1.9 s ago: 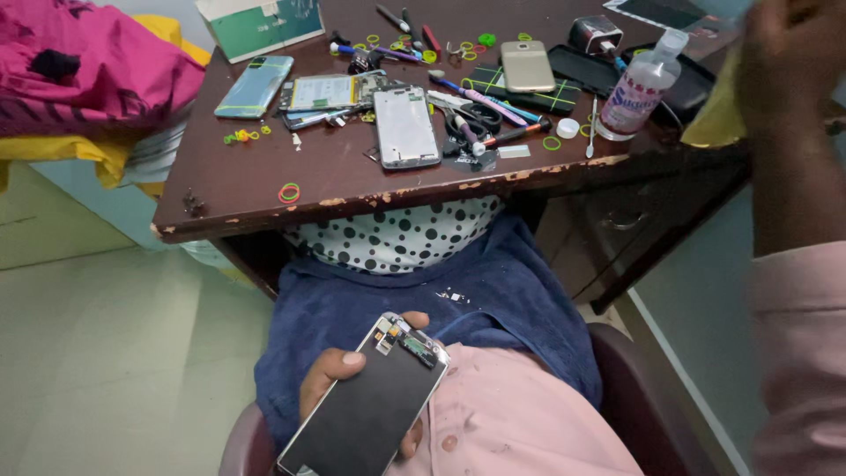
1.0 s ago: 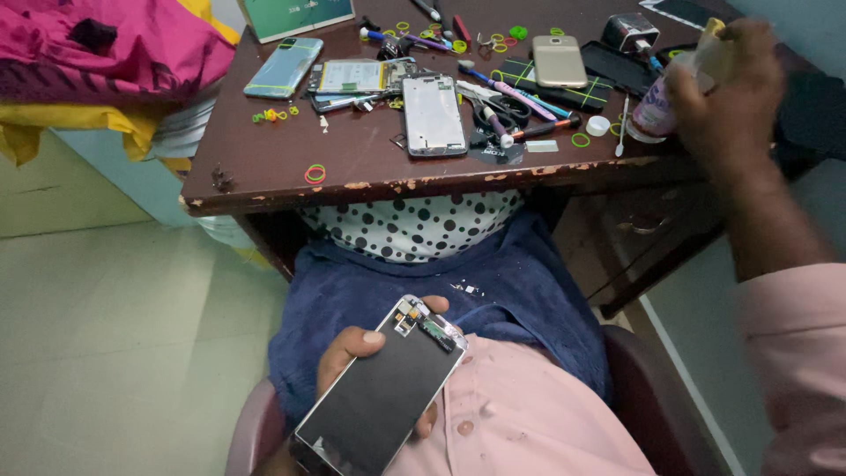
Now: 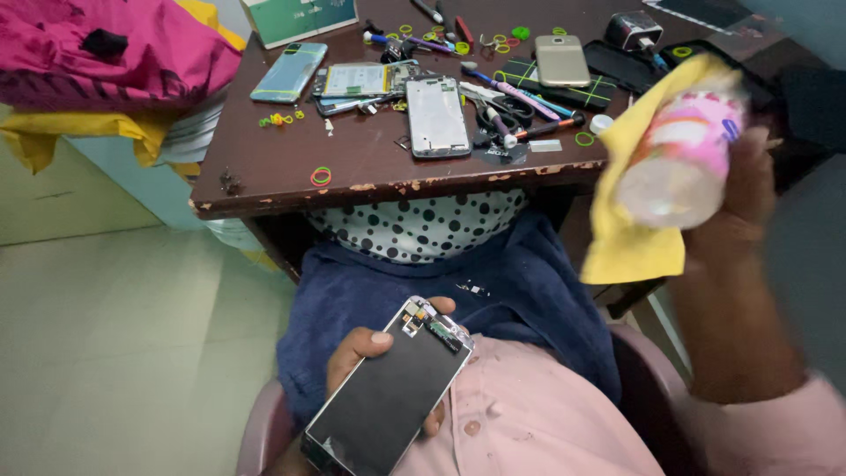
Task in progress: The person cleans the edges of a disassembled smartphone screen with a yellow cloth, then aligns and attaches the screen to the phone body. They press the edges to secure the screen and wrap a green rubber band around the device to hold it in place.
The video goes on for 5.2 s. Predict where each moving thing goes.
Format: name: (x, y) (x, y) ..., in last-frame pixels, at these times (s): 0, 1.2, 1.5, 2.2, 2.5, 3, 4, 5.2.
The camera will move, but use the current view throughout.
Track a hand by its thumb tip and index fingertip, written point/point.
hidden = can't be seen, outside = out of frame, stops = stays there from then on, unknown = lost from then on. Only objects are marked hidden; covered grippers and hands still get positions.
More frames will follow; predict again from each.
yellow cleaning cloth: (629, 205) (535, 249) (535, 248) (533, 248) (532, 249) (532, 251) (530, 262) (668, 174)
clear bottle with pink label: (682, 159) (555, 209) (557, 208) (554, 209) (554, 210) (552, 211) (565, 221) (667, 107)
right hand: (772, 130)/(695, 97) (598, 179)/(543, 185) (601, 180)/(547, 184) (598, 180)/(543, 186) (597, 180)/(542, 187) (597, 183)/(539, 190) (573, 204)/(538, 212) (688, 100)/(706, 92)

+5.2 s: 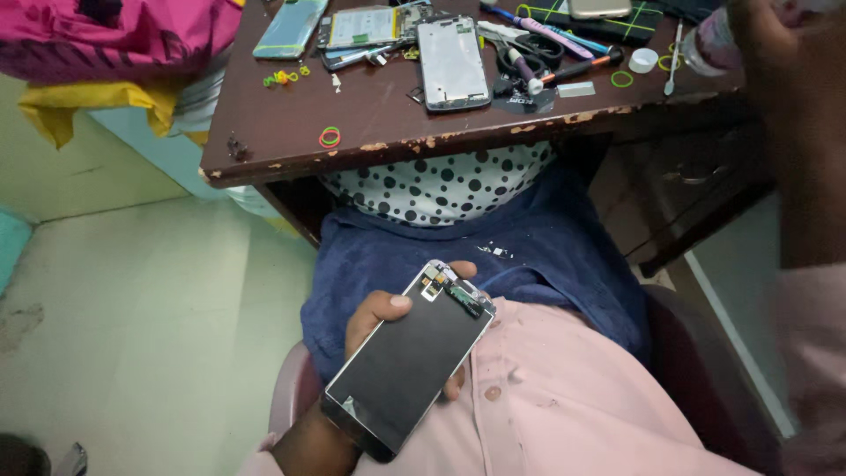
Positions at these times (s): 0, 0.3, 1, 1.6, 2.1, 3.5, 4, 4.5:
black smartphone screen assembly: (408, 361) (407, 364) (409, 362) (406, 364) (409, 367) (417, 374) (417, 381) (411, 370)
yellow cleaning cloth: (715, 121) (763, 90) (785, 58) (569, 302) (568, 251) (512, 334) (509, 335) (521, 325)
clear bottle with pink label: (718, 40) (709, 42) (618, 109) stops
left hand: (393, 307)/(471, 267) (392, 308)/(469, 268) (397, 307)/(472, 268) (398, 306)/(477, 275) (391, 312)/(470, 276) (410, 317)/(476, 286) (418, 324)/(485, 309) (401, 314)/(477, 293)
right hand: (743, 32)/(765, 21) (719, 29)/(754, 4) (706, 83)/(719, 54) (599, 217)/(565, 225) (623, 196)/(585, 223) (509, 321)/(507, 325) (516, 343)/(524, 351) (525, 303)/(515, 311)

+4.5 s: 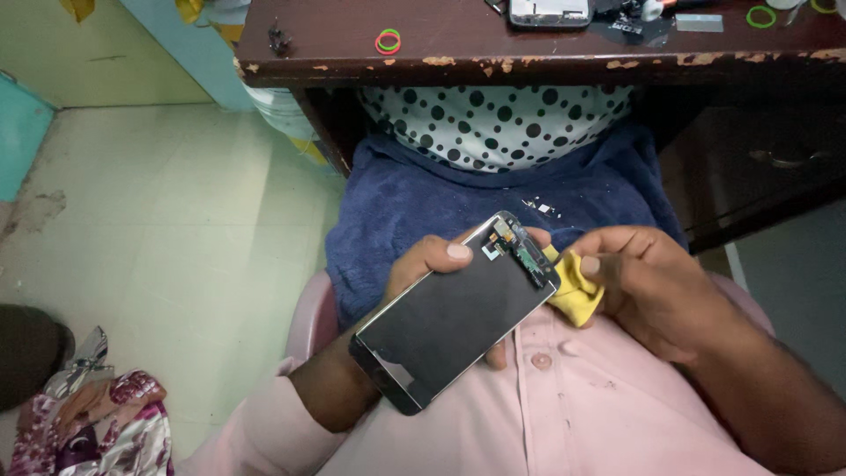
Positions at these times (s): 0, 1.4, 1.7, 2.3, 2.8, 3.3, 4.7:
black smartphone screen assembly: (455, 313) (457, 332) (452, 321) (453, 323) (458, 315) (454, 313) (453, 319)
yellow cleaning cloth: (575, 287) (570, 305) (556, 296) (561, 306) (563, 292) (554, 285) (562, 279)
left hand: (455, 252)/(539, 243) (480, 268)/(540, 275) (457, 259)/(539, 246) (458, 265)/(539, 247) (457, 255)/(540, 230) (448, 255)/(529, 226) (455, 260)/(537, 247)
right hand: (585, 265)/(571, 272) (561, 317)/(564, 314) (562, 296)/(551, 308) (556, 293)/(550, 308) (563, 268)/(547, 289) (566, 278)/(551, 268) (569, 288)/(557, 286)

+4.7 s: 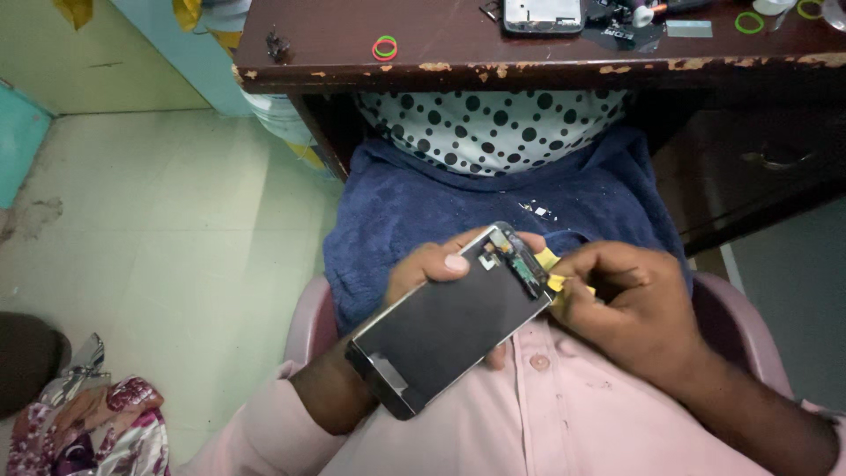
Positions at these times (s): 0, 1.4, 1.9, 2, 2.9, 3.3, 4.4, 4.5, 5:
black smartphone screen assembly: (451, 321) (460, 306) (449, 311) (448, 311) (462, 331) (466, 327) (452, 311) stops
yellow cleaning cloth: (559, 280) (554, 280) (553, 292) (550, 290) (536, 248) (543, 249) (556, 298) (547, 293) (559, 286)
left hand: (453, 262)/(534, 249) (455, 247)/(523, 221) (447, 250)/(522, 226) (452, 251)/(520, 223) (487, 263)/(529, 264) (489, 264)/(540, 264) (457, 245)/(502, 230) (461, 242)/(504, 230) (451, 243)/(499, 218)
right hand: (567, 289)/(555, 288) (568, 249)/(566, 250) (564, 270)/(547, 258) (559, 270)/(547, 254) (544, 247)/(533, 257) (551, 242)/(546, 256) (546, 265)/(536, 282) (552, 259)/(549, 266) (568, 252)/(539, 244)

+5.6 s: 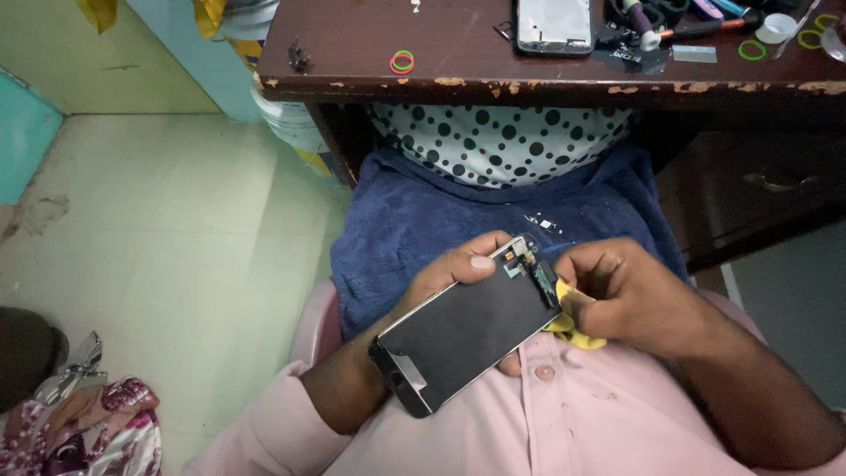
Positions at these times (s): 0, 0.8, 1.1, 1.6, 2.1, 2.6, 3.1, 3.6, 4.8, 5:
yellow cleaning cloth: (572, 321) (578, 301) (573, 308) (571, 324) (572, 327) (572, 327) (582, 318) (579, 328) stops
left hand: (485, 262)/(524, 259) (466, 251)/(516, 239) (466, 254)/(514, 239) (482, 264)/(520, 256) (492, 267)/(530, 265) (494, 270)/(532, 271) (470, 256)/(519, 242) (483, 265)/(520, 258) (490, 267)/(529, 265) (485, 264)/(522, 264)
right hand: (568, 309)/(559, 310) (579, 265)/(573, 266) (575, 283)/(566, 274) (564, 309)/(557, 310) (567, 319)/(556, 317) (579, 343)/(555, 325) (579, 302)/(565, 293) (566, 302)/(565, 306) (576, 327)/(559, 314) (574, 329)/(560, 315)

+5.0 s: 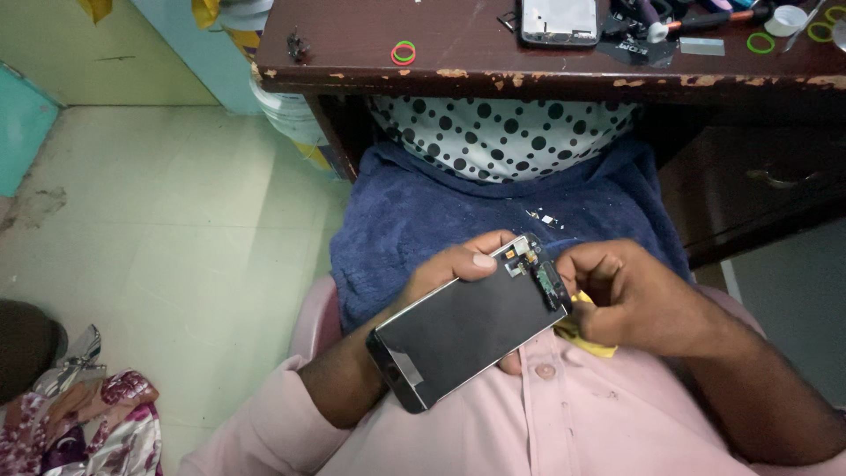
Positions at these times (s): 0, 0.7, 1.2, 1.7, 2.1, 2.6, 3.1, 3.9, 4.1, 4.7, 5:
left hand: (488, 261)/(526, 261) (481, 254)/(523, 250) (478, 252)/(520, 247) (477, 254)/(523, 248) (477, 253)/(521, 248) (475, 254)/(518, 248) (475, 254)/(519, 245) (473, 253)/(514, 246) (472, 254)/(515, 246) (478, 256)/(516, 250) (481, 258)/(517, 251)
right hand: (578, 326)/(564, 312) (583, 313)/(578, 293) (587, 304)/(582, 305) (599, 314)/(582, 304) (593, 295)/(586, 300) (588, 297)/(581, 298) (576, 297)/(568, 299) (572, 295)/(560, 285) (572, 296)/(557, 280) (562, 298)/(550, 291) (565, 298)/(555, 293)

